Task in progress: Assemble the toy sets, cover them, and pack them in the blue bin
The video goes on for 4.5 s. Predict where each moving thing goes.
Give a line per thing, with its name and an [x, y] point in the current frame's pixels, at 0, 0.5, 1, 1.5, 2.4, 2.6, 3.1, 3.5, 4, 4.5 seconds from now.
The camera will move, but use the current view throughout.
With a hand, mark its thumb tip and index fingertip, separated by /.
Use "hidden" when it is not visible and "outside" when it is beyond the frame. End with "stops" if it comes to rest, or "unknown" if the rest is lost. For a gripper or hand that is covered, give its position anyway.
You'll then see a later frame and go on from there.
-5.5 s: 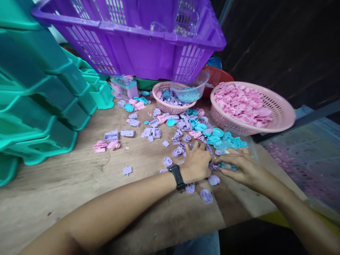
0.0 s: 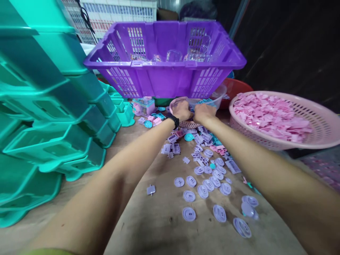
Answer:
left hand: [188, 115]/[189, 114] [180, 157]/[184, 153] [183, 189]/[186, 189] [180, 188]/[182, 187] [179, 189]/[180, 172] [178, 193]/[175, 161] [182, 194]/[176, 163] [150, 169]/[155, 162] [146, 165]/[151, 160] [127, 154]/[131, 149]
right hand: [192, 118]/[195, 115] [213, 149]/[216, 149] [213, 171]/[210, 167] [209, 170]/[207, 168] [201, 173]/[198, 171] [180, 192]/[173, 191] [179, 193]/[178, 187] [182, 183]/[183, 179] [176, 185]/[178, 184] [178, 186]/[178, 187]

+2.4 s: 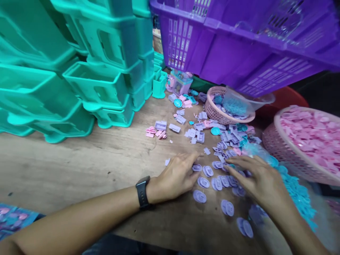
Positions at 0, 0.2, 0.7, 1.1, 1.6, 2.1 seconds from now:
left hand: [198, 173]/[204, 159] [197, 175]/[204, 147] [201, 178]/[203, 149] [175, 145]/[183, 140] [172, 140]/[179, 136] [158, 123]/[163, 119]
right hand: [225, 167]/[219, 165] [205, 175]/[197, 172] [202, 175]/[198, 170] [203, 169]/[201, 166] [197, 168]/[196, 168] [199, 169]/[194, 170]

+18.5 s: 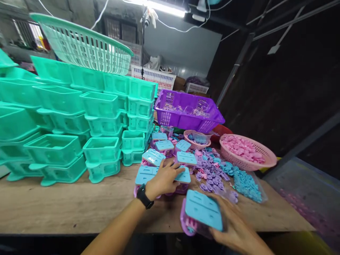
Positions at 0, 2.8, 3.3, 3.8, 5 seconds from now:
toy set with blue lid: [202, 213] [184, 203] [184, 203] [184, 203] hidden
toy set with blue lid: [181, 177] [174, 169] stops
bunch of flat purple plastic panels: hidden hidden hidden [267, 176] [171, 133]
left hand: [178, 183]/[185, 169] [216, 191]/[219, 190] [212, 187]/[213, 191] [211, 165]/[209, 162] unknown

